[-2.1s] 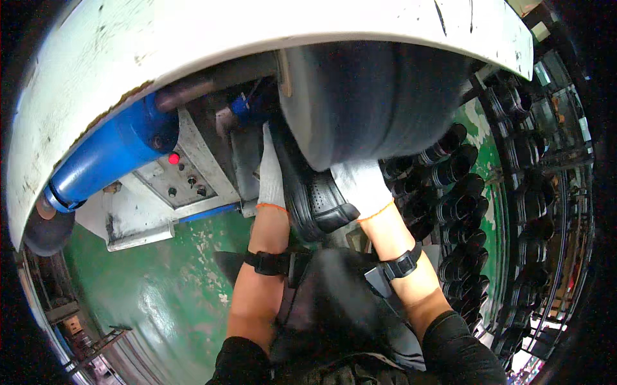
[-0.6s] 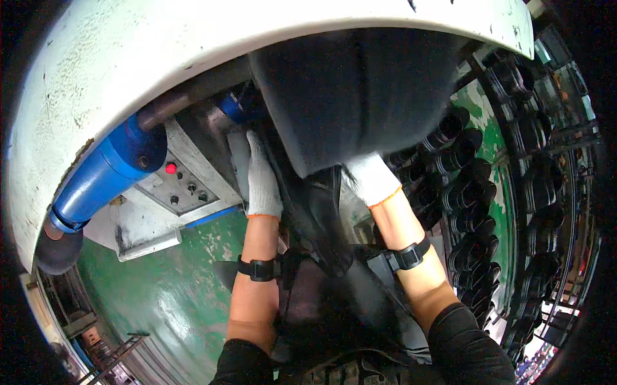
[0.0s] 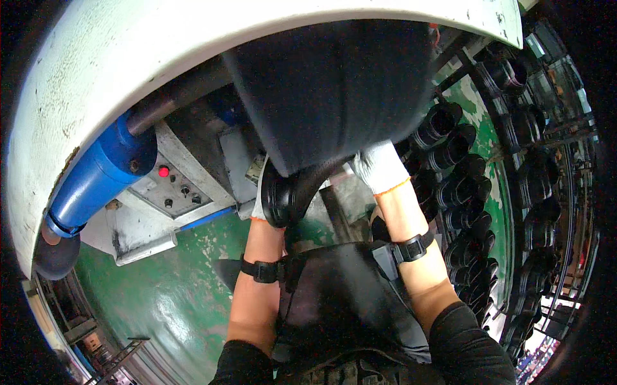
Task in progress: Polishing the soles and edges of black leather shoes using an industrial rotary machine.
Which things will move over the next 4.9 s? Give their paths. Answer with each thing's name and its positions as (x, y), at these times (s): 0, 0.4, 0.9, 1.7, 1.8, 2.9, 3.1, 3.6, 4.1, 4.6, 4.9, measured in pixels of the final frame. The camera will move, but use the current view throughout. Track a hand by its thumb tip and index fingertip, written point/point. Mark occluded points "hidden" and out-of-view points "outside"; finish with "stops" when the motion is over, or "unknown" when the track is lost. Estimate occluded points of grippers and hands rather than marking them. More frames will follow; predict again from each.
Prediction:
black perforated leather shoe: (301, 188) (314, 177) (276, 174) (312, 186) (326, 185) (322, 180) (334, 177) (361, 213) (573, 289) hidden hidden
left hand: (335, 172)/(325, 134) (296, 151)/(310, 130) (241, 140)/(254, 121) (238, 142)/(262, 123) (265, 138)/(286, 122) (272, 139)/(286, 121) (283, 137)/(310, 120) (300, 171)/(355, 157) (513, 319)/(539, 282) (451, 317)/(466, 296) (438, 310)/(448, 294)
right hand: (352, 143)/(343, 127) (358, 151)/(350, 141) (325, 156)/(322, 134) (315, 141)/(312, 113) (340, 129)/(340, 98) (349, 164)/(352, 158) (365, 177)/(353, 170) (364, 307)/(369, 281) (508, 381)/(521, 375) unknown

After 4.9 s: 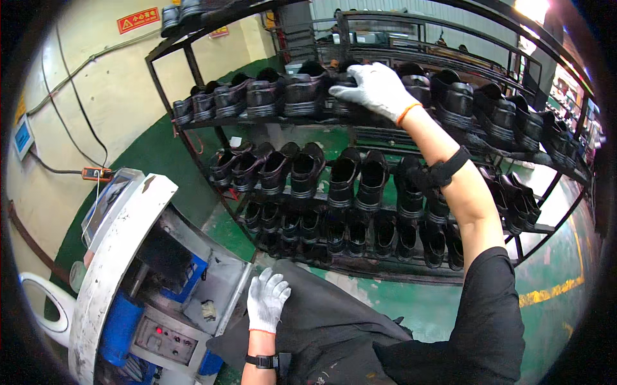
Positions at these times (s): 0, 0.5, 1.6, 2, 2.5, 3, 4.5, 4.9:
black perforated leather shoe: (348, 94) (284, 272) (224, 296) (215, 297) (210, 300) (225, 305) (188, 302) (180, 299)
left hand: (252, 279)/(268, 270) (252, 275)/(284, 258) (176, 288)/(187, 278) (168, 291)/(175, 283) (181, 294)/(188, 289) (174, 293)/(187, 290) (166, 300)/(167, 285) (155, 305)/(159, 293)
right hand: (333, 91)/(351, 79) (285, 323)/(300, 308) (215, 265)/(211, 273) (209, 265)/(207, 271) (212, 275)/(211, 275) (212, 273)/(210, 271) (210, 281)/(204, 275) (200, 290)/(197, 285)

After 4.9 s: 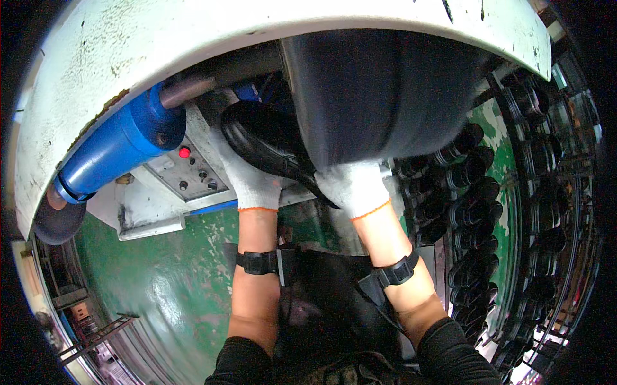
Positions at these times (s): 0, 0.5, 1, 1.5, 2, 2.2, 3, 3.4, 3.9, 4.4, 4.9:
black perforated leather shoe: (273, 144) (374, 181) (365, 176) (355, 171) (379, 209) (392, 244) hidden hidden hidden hidden hidden
left hand: (216, 129)/(245, 105) (310, 136)/(334, 122) (315, 136)/(338, 122) (310, 138)/(340, 123) (330, 155)/(395, 151) (331, 176)/(421, 188) (498, 341)/(513, 319) (469, 314)/(476, 300) (457, 299)/(460, 288) (448, 299)/(453, 295) (371, 274)/(416, 258)
right hand: (323, 168)/(323, 149) (398, 141)/(395, 123) (401, 129)/(403, 122) (379, 168)/(377, 149) (393, 232)/(381, 201) (361, 344)/(377, 312) unknown

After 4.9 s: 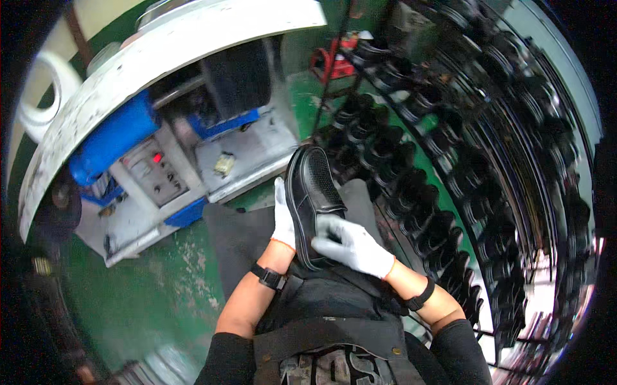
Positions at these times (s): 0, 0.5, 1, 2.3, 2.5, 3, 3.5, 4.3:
black perforated leather shoe: (314, 202) (254, 160) (247, 150) (240, 159) (244, 160) (249, 135) (247, 144) (215, 120)
left hand: (275, 177)/(311, 167) (223, 147)/(249, 137) (213, 122)/(239, 120) (215, 126)/(227, 130) (215, 128)/(230, 130) (259, 122)/(259, 111) (229, 136)/(241, 128) (194, 127)/(209, 115)
right hand: (317, 242)/(321, 237) (275, 129)/(254, 132) (262, 136)/(261, 130) (266, 126)/(260, 119) (268, 131)/(261, 121) (286, 120)/(281, 111) (281, 135)/(278, 131) (242, 127)/(239, 115)

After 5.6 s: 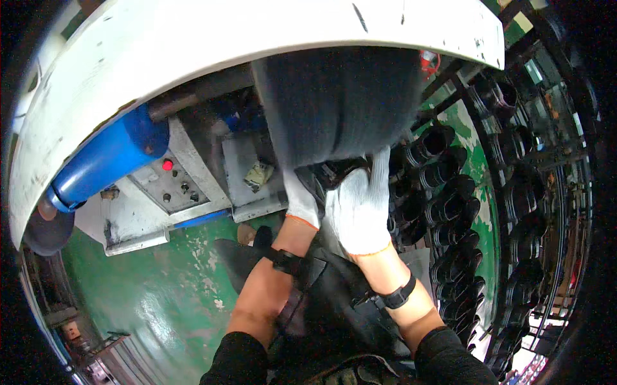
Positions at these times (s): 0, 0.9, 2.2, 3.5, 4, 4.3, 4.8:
black perforated leather shoe: (328, 178) (487, 371) hidden hidden hidden hidden hidden
black perforated leather shoe: hidden hidden hidden (324, 212) (306, 192) (297, 184) (308, 199)
left hand: (285, 152)/(311, 138) (431, 258)/(487, 241) (456, 323)/(463, 315) (270, 157)/(314, 149) (255, 130)/(275, 129) (253, 137)/(270, 132) (262, 147)/(285, 149)
right hand: (339, 187)/(344, 164) (417, 368)/(424, 363) unknown

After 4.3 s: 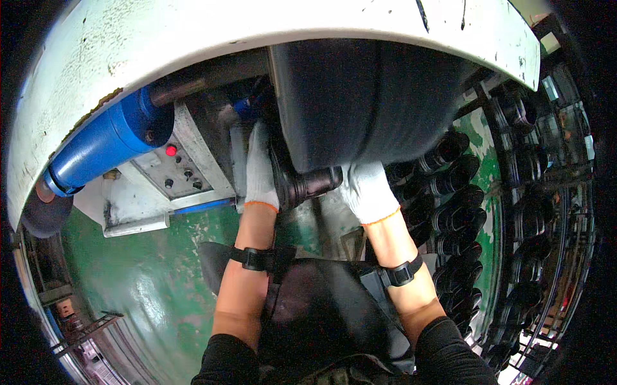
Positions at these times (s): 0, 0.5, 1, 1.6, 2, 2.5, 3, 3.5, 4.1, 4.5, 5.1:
black perforated leather shoe: (304, 181) (314, 197) (312, 213) (329, 180) (303, 177) (263, 149) (335, 178) (380, 187) (336, 176) (348, 198) (438, 310)
left hand: (259, 127)/(278, 122) (269, 138)/(292, 141) (280, 138)/(306, 141) (315, 165)/(316, 154) (271, 134)/(289, 124) (209, 130)/(239, 107) (275, 127)/(299, 115) (317, 137)/(343, 120) (284, 144)/(309, 125) (324, 155)/(357, 142) (409, 226)/(473, 238)
right hand: (338, 162)/(339, 153) (339, 155)/(340, 135) (350, 151)/(347, 133) (379, 156)/(367, 143) (355, 169)/(358, 165) (311, 168)/(312, 149) (362, 147)/(365, 124) (396, 144)/(392, 151) (366, 162)/(369, 149) (376, 199)/(351, 162) (399, 371)/(410, 366)

